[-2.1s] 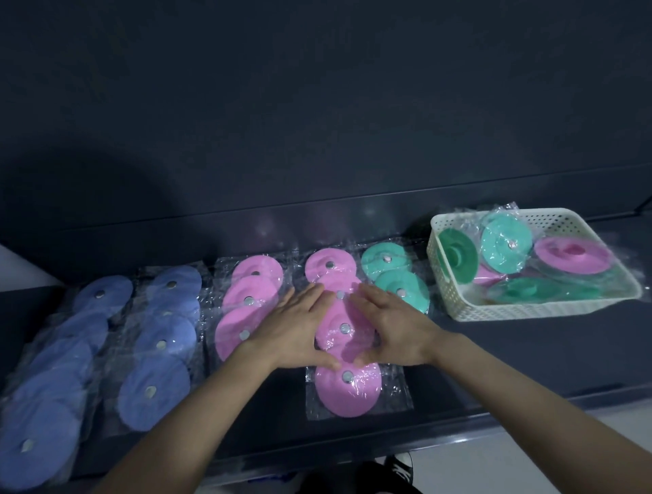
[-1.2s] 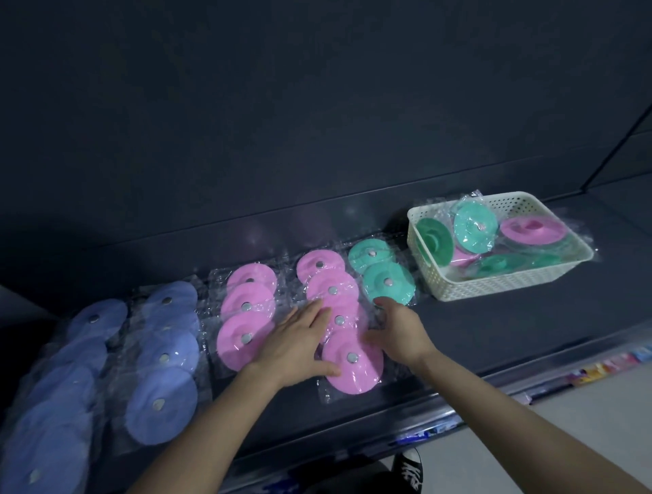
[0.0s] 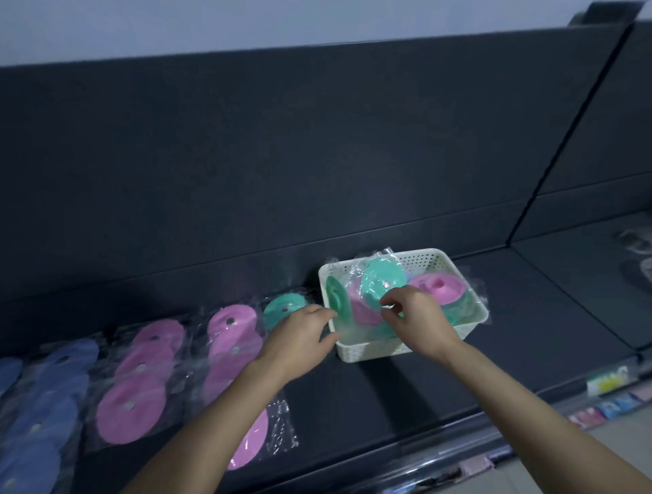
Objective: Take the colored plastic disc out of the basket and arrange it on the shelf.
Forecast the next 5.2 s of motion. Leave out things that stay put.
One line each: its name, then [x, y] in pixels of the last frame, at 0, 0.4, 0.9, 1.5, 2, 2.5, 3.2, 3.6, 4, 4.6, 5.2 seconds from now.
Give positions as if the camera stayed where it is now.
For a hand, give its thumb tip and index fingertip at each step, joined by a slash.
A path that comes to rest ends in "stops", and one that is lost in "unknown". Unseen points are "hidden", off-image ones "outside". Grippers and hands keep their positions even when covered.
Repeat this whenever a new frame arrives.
pink disc in clear wrapper: [438, 288] [431, 287] [431, 288] [377, 286] [311, 274] [313, 273] [324, 272] [306, 279] [263, 302] [158, 396] [125, 423]
pink disc in clear wrapper: [362, 306] [362, 306] [362, 306] [362, 306] [362, 306] [366, 298] [387, 219] [366, 246] [307, 309] [180, 435] [119, 474]
left hand: [339, 328]/[338, 307] [410, 335]/[396, 304] [414, 333]/[400, 321] [387, 283]/[372, 275] [305, 269]/[296, 280] [304, 269]/[295, 279] [321, 263]/[305, 266] [296, 274]/[285, 280] [261, 296]/[254, 307] [161, 418]/[128, 383] [109, 442]/[101, 396]
right hand: [386, 310]/[380, 307] [434, 309]/[438, 309] [448, 297]/[445, 301] [409, 267]/[408, 278] [357, 299]/[342, 275] [370, 293]/[367, 264] [417, 206]/[412, 210] [391, 237]/[392, 238] [337, 298]/[334, 286] [201, 406]/[218, 366] [158, 434]/[170, 414]

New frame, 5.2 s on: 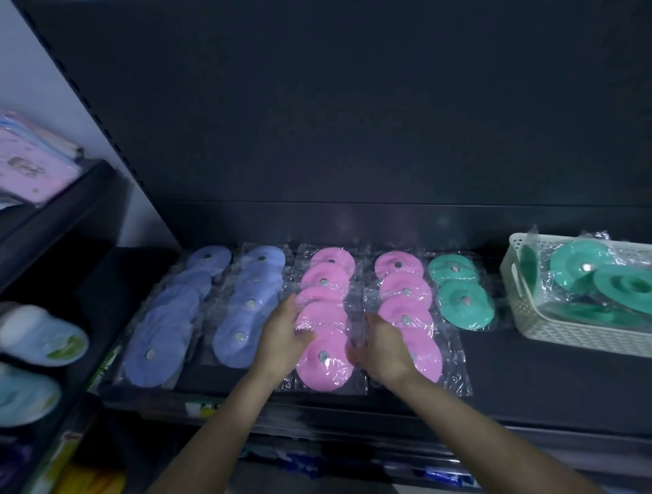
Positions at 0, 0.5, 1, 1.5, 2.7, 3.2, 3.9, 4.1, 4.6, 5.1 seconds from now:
white perforated plastic basket: [595, 295] [595, 295] [595, 295] [595, 295] [595, 295] [595, 295] outside outside outside outside
left hand: [310, 332]/[309, 295] [333, 354]/[304, 297] [336, 350]/[316, 293] [342, 369]/[327, 305] [455, 325]/[444, 281] [552, 301]/[532, 267] [603, 307]/[591, 284] [637, 308]/[617, 282] outside outside
right hand: [351, 340]/[357, 327] [338, 361]/[347, 314] [350, 359]/[360, 302] [393, 383]/[395, 312] [485, 315]/[484, 294] [611, 301]/[619, 316] outside outside outside outside

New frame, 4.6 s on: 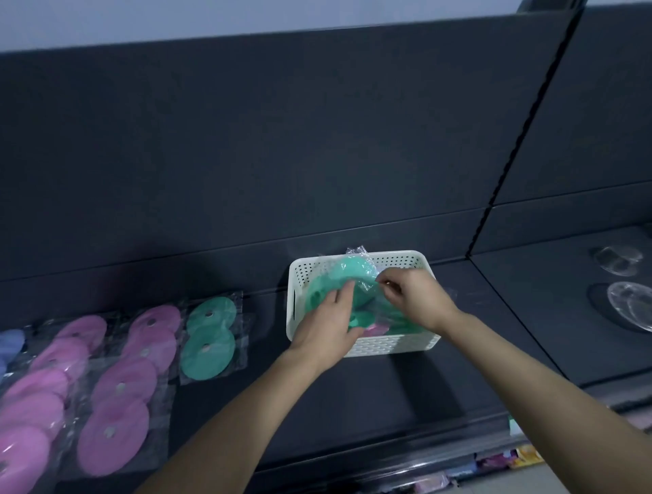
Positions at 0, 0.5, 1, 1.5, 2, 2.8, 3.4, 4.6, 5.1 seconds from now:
pink disc in clear wrapper: [375, 329] [375, 329] [375, 329] [370, 319] [376, 317] [372, 319] [371, 294] [232, 285] [121, 366]
blue disc in clear wrapper: hidden [382, 282] [382, 282] [384, 276] [378, 261] [396, 233] [380, 252] [281, 245] [183, 313]
teal disc in clear wrapper: [402, 321] [402, 321] [391, 306] [396, 308] [392, 294] [398, 295] stops
left hand: [365, 321]/[353, 274] [339, 293]/[342, 282] [310, 281]/[305, 270] [374, 321]/[358, 330] [384, 330]/[364, 324] [373, 332]/[366, 312] [368, 292]/[366, 298] [228, 283]/[226, 278] [119, 360]/[119, 347]
right hand: [386, 284]/[377, 288] [401, 266]/[391, 260] [388, 304]/[398, 309] [386, 279]/[393, 282] [391, 262]/[394, 261] [416, 230]/[411, 224] [402, 268]/[398, 269] [305, 263]/[291, 248] [210, 303]/[201, 304]

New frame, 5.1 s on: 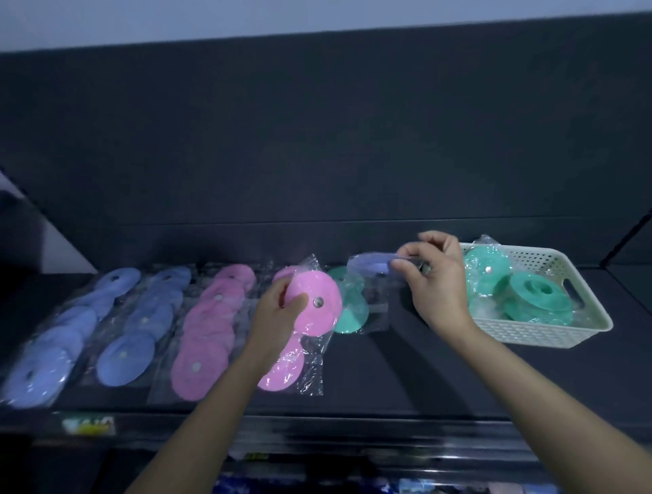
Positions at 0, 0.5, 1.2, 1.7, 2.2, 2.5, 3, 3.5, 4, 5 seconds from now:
pink disc in clear wrapper: [313, 303] [272, 357] [280, 375] [287, 369] stops
blue disc in clear wrapper: [378, 265] [343, 308] [342, 337] [342, 325] [300, 310] [267, 316] [163, 339] [112, 372] [110, 374] [105, 373]
left hand: [308, 298]/[309, 287] [266, 340]/[268, 340] [263, 369]/[243, 369] [287, 380]/[281, 329] [241, 335]/[243, 312] [203, 335]/[210, 323] [139, 343]/[128, 316] [85, 376]/[72, 333] [90, 370]/[83, 336] [78, 344]/[87, 311]
right hand: [394, 262]/[395, 260] [364, 296]/[368, 306] [363, 332]/[368, 343] [360, 326]/[368, 333] [310, 320]/[314, 313] [281, 323]/[282, 318] [183, 350]/[184, 342] [138, 365]/[142, 347] [136, 360]/[143, 352] [86, 376]/[135, 308]

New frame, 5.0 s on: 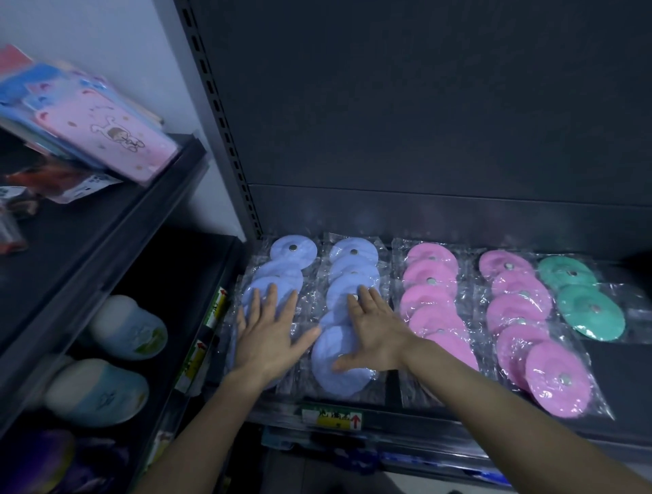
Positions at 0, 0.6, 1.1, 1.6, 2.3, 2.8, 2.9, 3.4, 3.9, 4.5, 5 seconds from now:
pink disc in clear wrapper: [557, 378] [557, 378] [557, 378] [552, 389] [540, 388] [535, 389] [542, 390] stops
left hand: [318, 327]/[293, 285] [318, 279]/[300, 251] [397, 307]/[381, 271] [432, 381]/[437, 302] [498, 363]/[510, 314] [476, 335]/[511, 317] [486, 327]/[509, 315] [522, 316]/[503, 287] [496, 300]/[486, 283] [486, 291]/[493, 294] [528, 306]/[508, 286]
right hand: [329, 364]/[349, 287] [327, 292]/[353, 252] [398, 301]/[399, 284] [517, 373]/[517, 313] [545, 396]/[549, 346] [536, 406]/[548, 346] [538, 401]/[548, 343] [565, 301]/[549, 298] [558, 293]/[539, 289] [554, 282]/[545, 287] [567, 283]/[555, 283]

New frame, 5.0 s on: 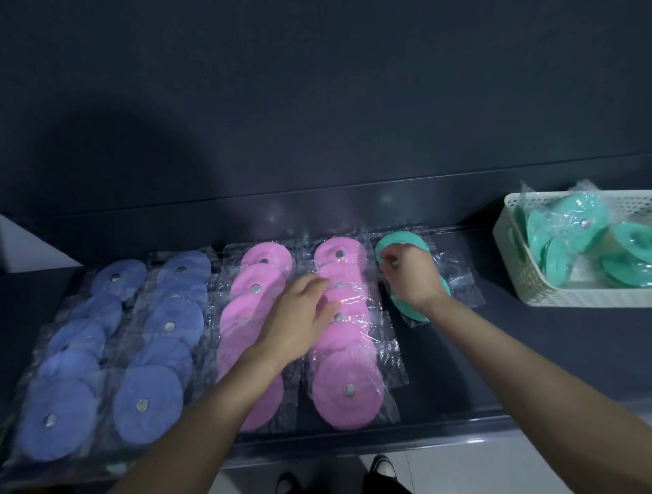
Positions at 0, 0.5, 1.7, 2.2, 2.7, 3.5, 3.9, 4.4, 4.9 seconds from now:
pair of wrapped teal discs: [548, 250] [548, 250] [548, 250] [548, 250] [561, 249] [600, 248] [590, 231] [500, 254] [429, 311]
teal disc in clear wrapper: [635, 239] [635, 239] [635, 239] [635, 239] [588, 244] [651, 223] [646, 195] [546, 228] [465, 314]
left hand: [336, 301]/[329, 280] [344, 406]/[357, 312] [413, 290]/[404, 274] [507, 264]/[488, 246] [577, 244]/[551, 204] [605, 254]/[601, 244] [586, 215]/[579, 224] [488, 242]/[490, 242] [423, 302]/[417, 290]
right hand: [389, 264]/[382, 265] [425, 297]/[418, 289] [448, 296]/[444, 278] [562, 257]/[545, 255] [629, 264]/[619, 235] outside outside [605, 204]/[590, 214] [490, 296]/[487, 302]

